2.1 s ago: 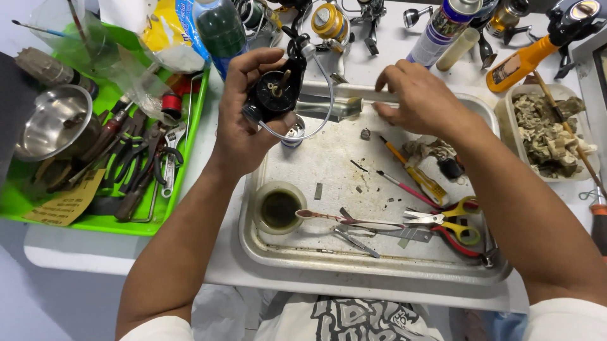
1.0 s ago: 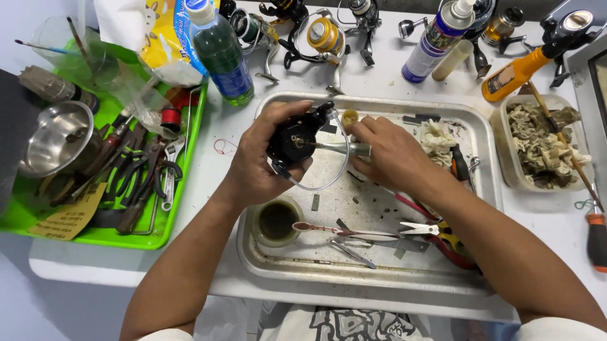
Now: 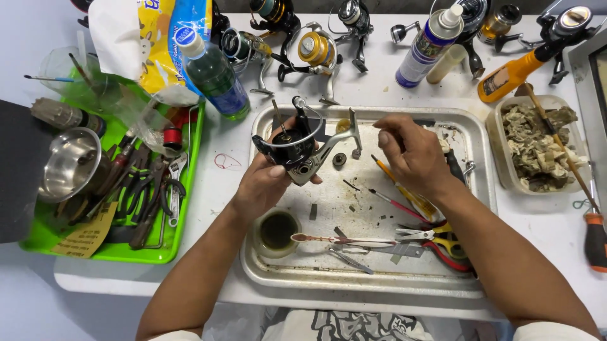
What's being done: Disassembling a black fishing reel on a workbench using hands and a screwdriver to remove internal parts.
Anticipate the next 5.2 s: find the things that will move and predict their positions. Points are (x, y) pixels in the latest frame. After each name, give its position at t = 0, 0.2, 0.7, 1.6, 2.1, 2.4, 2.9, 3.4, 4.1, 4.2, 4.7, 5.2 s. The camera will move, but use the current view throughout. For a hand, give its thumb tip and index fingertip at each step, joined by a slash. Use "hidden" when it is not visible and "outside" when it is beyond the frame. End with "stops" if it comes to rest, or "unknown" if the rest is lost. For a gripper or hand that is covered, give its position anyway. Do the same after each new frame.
black spinning fishing reel: (296, 152) (307, 154) (315, 179) (309, 185) (326, 205) (324, 193) (327, 191) (279, 169) (286, 174) (286, 177) (302, 187) (298, 197)
yellow-handled screwdriver: (410, 193) (410, 193) (410, 193) (410, 193) (410, 193) (410, 193) (410, 193) (410, 193) (425, 189) (442, 177) (393, 210) (415, 179)
left hand: (281, 171)/(299, 118) (282, 168)/(308, 123) (299, 202)/(322, 142) (278, 165)/(310, 133) (291, 210)/(347, 166) (288, 184)/(331, 150) (308, 208)/(321, 159) (307, 182)/(284, 136) (260, 178)/(287, 122) (260, 172)/(295, 126) (285, 178)/(317, 143) (265, 178)/(325, 161)
right hand: (384, 133)/(379, 127) (372, 149)/(372, 131) (366, 162)/(370, 150) (367, 165)/(347, 180) (375, 161)/(354, 173) (365, 173)/(362, 147) (333, 215)/(344, 190) (395, 166)/(414, 175) (433, 202)/(440, 194) (453, 192)/(450, 178) (390, 229)/(392, 204) (425, 188)/(416, 186)

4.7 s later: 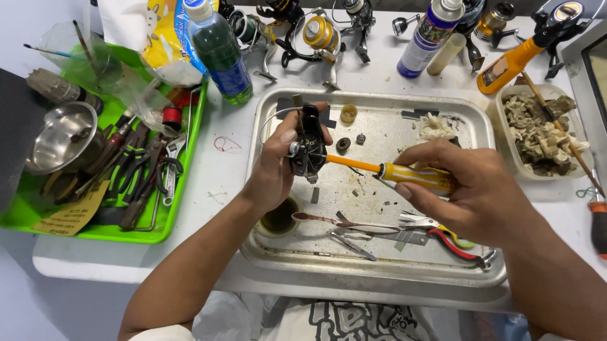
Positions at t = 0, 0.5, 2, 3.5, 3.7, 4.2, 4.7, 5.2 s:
black spinning fishing reel: (308, 150) (305, 153) (326, 168) (322, 158) (319, 155) (311, 155) (305, 150) (299, 143)
yellow-handled screwdriver: (403, 173) (422, 148) (411, 148) (527, 100) (405, 169) (384, 178) (368, 173) (361, 176)
left hand: (293, 134)/(324, 108) (273, 127)/(334, 118) (294, 137)/(352, 136) (298, 127)/(340, 132) (303, 132)/(334, 128) (302, 132)/(325, 130) (300, 134)/(315, 125) (294, 145)/(301, 120)
right hand: (401, 191)/(402, 165) (433, 155)/(424, 156) (391, 164)/(380, 152) (515, 124)/(524, 92) (399, 187)/(379, 156) (381, 193)/(363, 170) (386, 185)/(366, 166) (375, 192)/(351, 166)

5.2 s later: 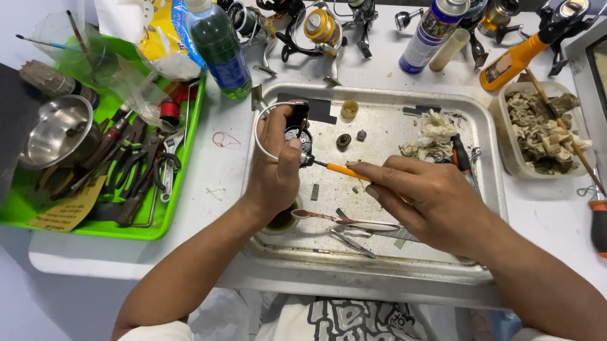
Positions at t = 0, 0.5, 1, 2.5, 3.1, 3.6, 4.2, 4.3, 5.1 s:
yellow-handled screwdriver: (360, 174) (355, 170) (347, 169) (386, 164) (390, 164) (388, 156) (391, 149) (392, 145) (395, 140)
left hand: (292, 142)/(299, 116) (291, 145)/(296, 116) (289, 139)/(303, 117) (285, 126)/(307, 116) (285, 125)/(313, 121) (272, 125)/(290, 100) (279, 123)/(297, 112) (278, 123)/(296, 111) (285, 120)/(296, 107)
right hand: (374, 190)/(351, 164) (371, 181)/(349, 162) (367, 178)/(347, 165) (403, 171)/(407, 133) (413, 185)/(421, 140) (426, 156)/(416, 131) (433, 140)/(415, 119) (415, 153)/(429, 108) (441, 118)/(414, 119)

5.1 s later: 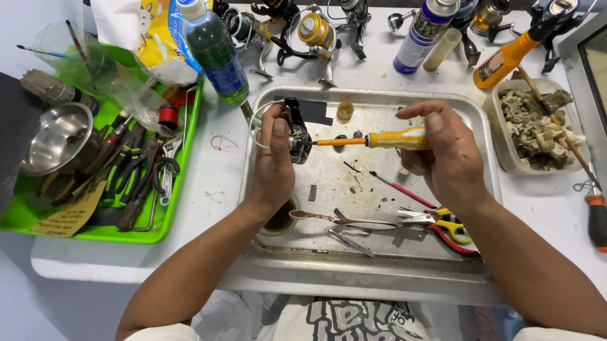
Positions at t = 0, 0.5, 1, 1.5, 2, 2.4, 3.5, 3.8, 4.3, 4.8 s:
yellow-handled screwdriver: (387, 139) (387, 138) (385, 141) (387, 137) (390, 135) (393, 138) (398, 134) (408, 122) (374, 163) (363, 166)
left hand: (277, 123)/(289, 109) (278, 122)/(287, 108) (272, 119)/(290, 109) (278, 120)/(292, 109) (282, 118)/(298, 118) (288, 122)/(297, 115) (296, 126)/(296, 113) (294, 126)/(293, 110) (324, 152)/(299, 110) (317, 148)/(295, 111)
right hand: (431, 117)/(405, 118) (434, 127)/(406, 110) (409, 152)/(417, 106) (432, 117)/(397, 119) (432, 130)/(408, 109) (430, 122)/(409, 109) (454, 118)/(416, 120) (438, 130)/(429, 106) (341, 166)/(336, 168) (332, 163)/(333, 157)

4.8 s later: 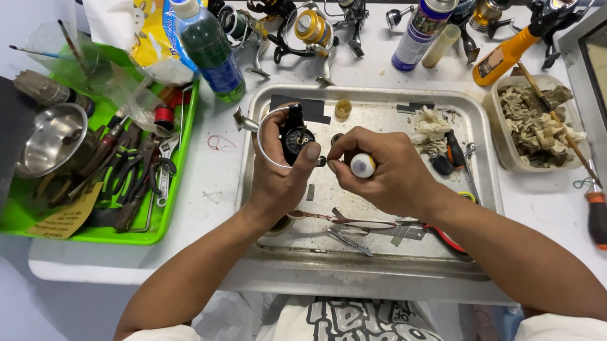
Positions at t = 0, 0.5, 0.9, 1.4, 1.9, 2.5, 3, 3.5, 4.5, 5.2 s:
black spinning fishing reel: (298, 142) (290, 137) (287, 134) (287, 133) (302, 142) (322, 146) (323, 151) (319, 144) (329, 151) (330, 155)
yellow-handled screwdriver: (362, 165) (358, 159) (363, 154) (327, 159) (360, 166) (381, 164) (386, 167) (376, 176) (386, 178) (391, 168)
left hand: (316, 147)/(293, 110) (304, 138)/(290, 109) (291, 131)/(284, 107) (280, 124)/(284, 106) (311, 150)/(303, 115) (349, 182)/(322, 105) (347, 180)/(324, 110) (331, 176)/(313, 105) (333, 179)/(294, 94) (335, 167)/(308, 106)
right hand: (332, 162)/(332, 156) (329, 158)/(328, 152) (332, 157)/(331, 150) (325, 168)/(322, 162) (327, 168)/(320, 151) (344, 162)/(342, 150) (348, 159)/(345, 159) (342, 166)/(340, 161) (350, 173)/(349, 165) (350, 168)/(348, 160)

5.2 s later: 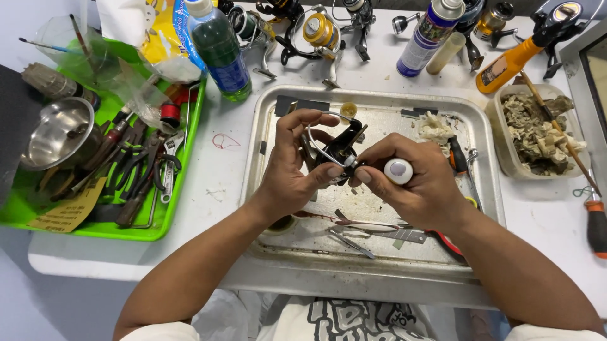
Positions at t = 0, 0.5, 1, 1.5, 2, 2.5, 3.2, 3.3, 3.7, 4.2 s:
black spinning fishing reel: (337, 156) (339, 161) (339, 157) (343, 153) (342, 156) (331, 157) (342, 161) (338, 158) (323, 148) (321, 154)
yellow-handled screwdriver: (397, 170) (401, 154) (390, 169) (438, 168) (422, 138) (409, 168) (403, 184) (433, 164) (402, 151) (395, 169)
left hand: (341, 168)/(316, 108) (352, 179)/(328, 107) (351, 172)/(330, 120) (340, 166)/(322, 118) (323, 150)/(302, 101) (317, 138)/(302, 100) (343, 163)/(340, 142) (331, 147)/(334, 129) (303, 125)/(318, 111) (308, 127)/(330, 116)
right hand: (357, 170)/(355, 162) (364, 154)/(363, 152) (359, 150)/(366, 156) (345, 177)/(346, 167) (395, 139)/(381, 120) (365, 167)/(374, 162) (354, 182)/(365, 163) (388, 157)/(389, 146) (366, 154)/(359, 141) (356, 174)/(349, 163)

